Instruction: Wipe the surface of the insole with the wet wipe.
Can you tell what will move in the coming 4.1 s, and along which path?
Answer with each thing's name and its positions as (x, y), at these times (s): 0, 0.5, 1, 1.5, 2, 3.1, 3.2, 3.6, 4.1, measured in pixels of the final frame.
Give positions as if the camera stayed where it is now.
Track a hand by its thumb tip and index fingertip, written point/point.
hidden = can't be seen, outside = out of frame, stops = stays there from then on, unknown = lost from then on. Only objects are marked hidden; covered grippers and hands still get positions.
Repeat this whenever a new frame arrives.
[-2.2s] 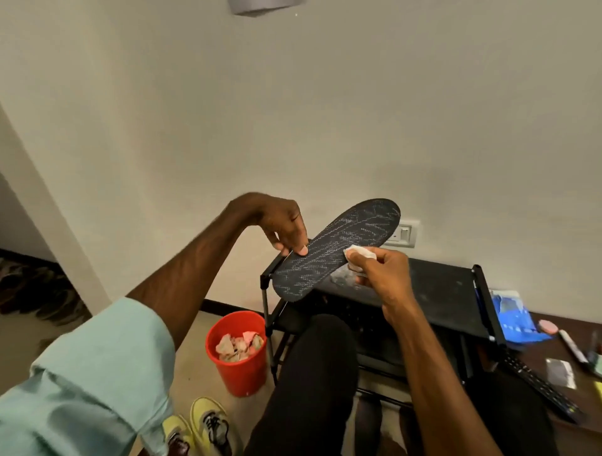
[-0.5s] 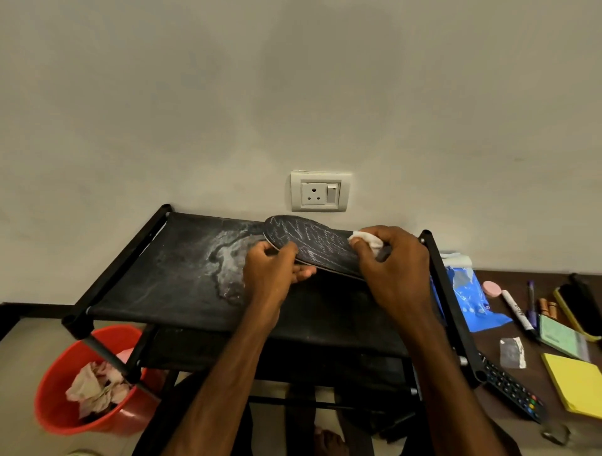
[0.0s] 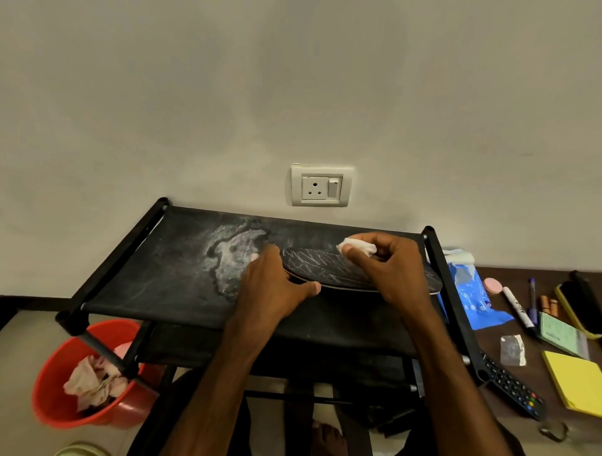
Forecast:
black patterned insole: (359, 271) (357, 280) stops
crumpled white wet wipe: (357, 247) (311, 248) (294, 253) (291, 261) (291, 259) (299, 252) (295, 257) (291, 265) (293, 271)
left hand: (322, 286)/(283, 256) (308, 298)/(283, 252) stops
right hand: (346, 249)/(349, 240) (306, 254)/(302, 241) (293, 257)/(282, 258) (290, 264)/(281, 262) (289, 260)/(281, 259) (292, 256)/(287, 252) (290, 263)/(282, 261) (289, 269)/(279, 267) (286, 277)/(276, 271)

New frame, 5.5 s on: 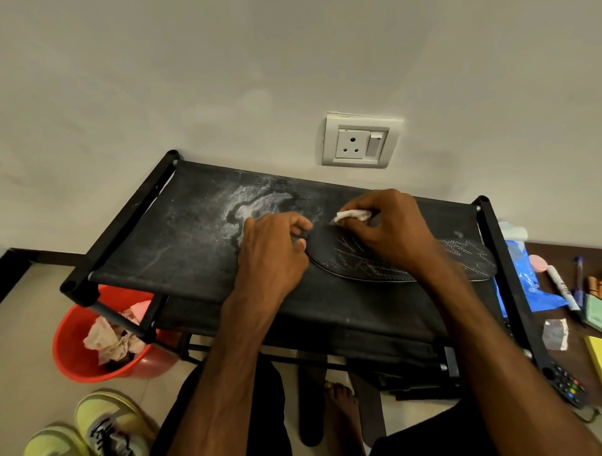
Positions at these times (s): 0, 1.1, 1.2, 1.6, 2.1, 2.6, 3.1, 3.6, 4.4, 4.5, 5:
crumpled white wet wipe: (352, 216) (334, 248) (334, 260) (350, 219) (343, 223) (346, 222) (347, 227) (347, 243) (359, 226) (358, 233) (355, 242)
left hand: (303, 241)/(310, 227) (304, 246)/(312, 232) (305, 246)/(312, 231) (305, 246)/(313, 233) (321, 246)/(317, 217) (321, 248)/(318, 218) (321, 248)/(318, 220) (321, 249)/(318, 220) (333, 254)/(325, 215) stops
right hand: (343, 219)/(337, 213) (326, 255)/(316, 249) (329, 270)/(318, 264) (343, 225)/(335, 219) (339, 227)/(328, 225) (340, 227)/(331, 222) (340, 231)/(334, 225) (338, 250)/(332, 243) (351, 230)/(342, 229) (354, 240)/(343, 237) (349, 247)/(342, 244)

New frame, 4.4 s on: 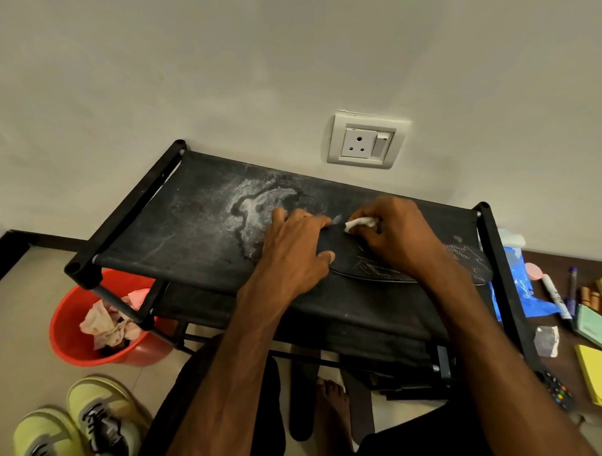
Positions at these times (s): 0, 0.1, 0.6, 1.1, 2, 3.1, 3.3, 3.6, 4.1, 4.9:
crumpled white wet wipe: (361, 224) (360, 230) (356, 239) (357, 248) (349, 258) (382, 219) (375, 222) (379, 240) (373, 249) (369, 240)
left hand: (334, 250)/(329, 211) (335, 250)/(329, 210) (334, 252)/(327, 211) (333, 251)/(328, 211) (331, 252)/(328, 212) (350, 250)/(347, 218) stops
right hand: (354, 228)/(345, 226) (356, 237)/(345, 234) (351, 244)/(344, 240) (349, 255)/(344, 251) (337, 266)/(335, 260) (377, 223)/(367, 217) (372, 226)/(360, 221) (379, 241)/(364, 242) (371, 253)/(360, 253) (360, 244)/(356, 238)

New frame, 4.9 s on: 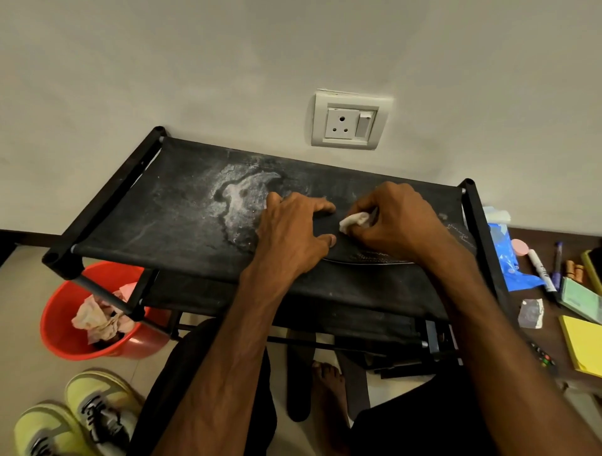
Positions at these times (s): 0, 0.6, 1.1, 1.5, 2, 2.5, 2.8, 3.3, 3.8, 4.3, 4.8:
crumpled white wet wipe: (355, 221) (350, 217) (367, 250) (363, 237) (370, 243) (370, 244) (369, 244) (400, 184) (359, 216) (365, 214) (395, 190)
left hand: (335, 234)/(332, 198) (335, 234)/(332, 199) (335, 235)/(333, 202) (333, 233)/(331, 202) (334, 234)/(331, 202) (334, 233)/(332, 200) (335, 233)/(332, 201) (334, 233)/(334, 202) (326, 229)/(329, 198) (327, 229)/(329, 200) (350, 242)/(334, 197)
right hand: (346, 225)/(341, 220) (343, 221)/(338, 219) (358, 265)/(354, 256) (353, 248)/(351, 242) (360, 256)/(356, 251) (360, 254)/(360, 247) (361, 258)/(359, 250) (387, 183)/(392, 181) (350, 222)/(345, 215) (356, 216)/(356, 210) (384, 188)/(386, 186)

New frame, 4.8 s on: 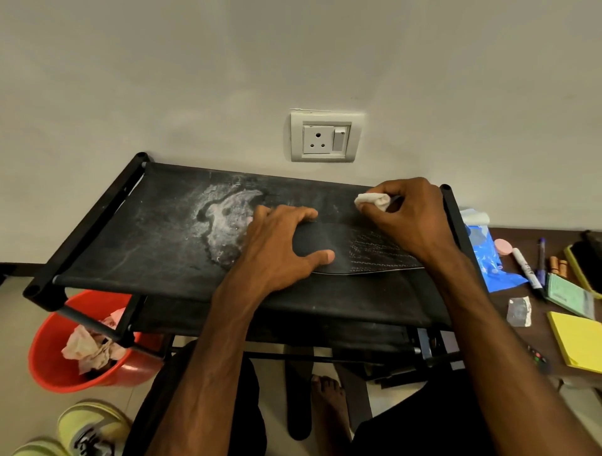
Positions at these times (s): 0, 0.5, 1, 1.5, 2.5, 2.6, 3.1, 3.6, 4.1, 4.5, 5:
crumpled white wet wipe: (373, 200) (366, 210) (349, 219) (349, 216) (348, 234) (346, 248) (342, 245) (347, 240) (348, 254) (345, 262) (347, 250)
left hand: (332, 254)/(315, 210) (340, 275)/(320, 207) (333, 260)/(331, 222) (333, 260)/(329, 224) (332, 260)/(329, 224) (331, 260)/(327, 223) (331, 259)/(327, 223) (326, 259)/(328, 222) stops
right hand: (362, 199)/(364, 197) (356, 214)/(355, 208) (341, 225)/(338, 218) (341, 218)/(342, 214) (339, 242)/(338, 237) (339, 260)/(337, 255) (333, 256)/(330, 247) (337, 249)/(336, 243) (340, 265)/(338, 258) (340, 276)/(335, 267) (338, 263)/(335, 254)

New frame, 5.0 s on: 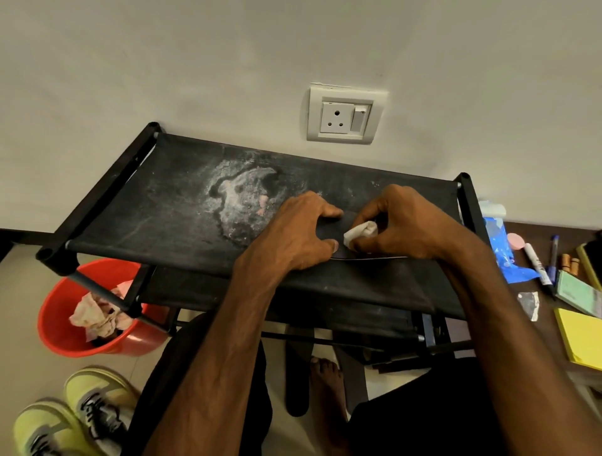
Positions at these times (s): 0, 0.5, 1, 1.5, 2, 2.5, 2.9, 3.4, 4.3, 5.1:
crumpled white wet wipe: (360, 233) (349, 242) (338, 246) (387, 184) (392, 190) (386, 198) (400, 194) (380, 208) (378, 215) (366, 229)
left hand: (338, 241)/(341, 204) (326, 239)/(341, 206) (323, 236)/(343, 205) (323, 238)/(344, 209) (339, 241)/(340, 188) (349, 243)/(344, 190) (367, 254)/(355, 200) stops
right hand: (351, 245)/(348, 237) (340, 254)/(338, 248) (331, 258)/(333, 253) (373, 184)/(376, 184) (383, 191)/(379, 185) (385, 202)/(369, 197) (393, 196)/(389, 188) (378, 211)/(366, 205) (372, 221)/(364, 213) (362, 234)/(354, 223)

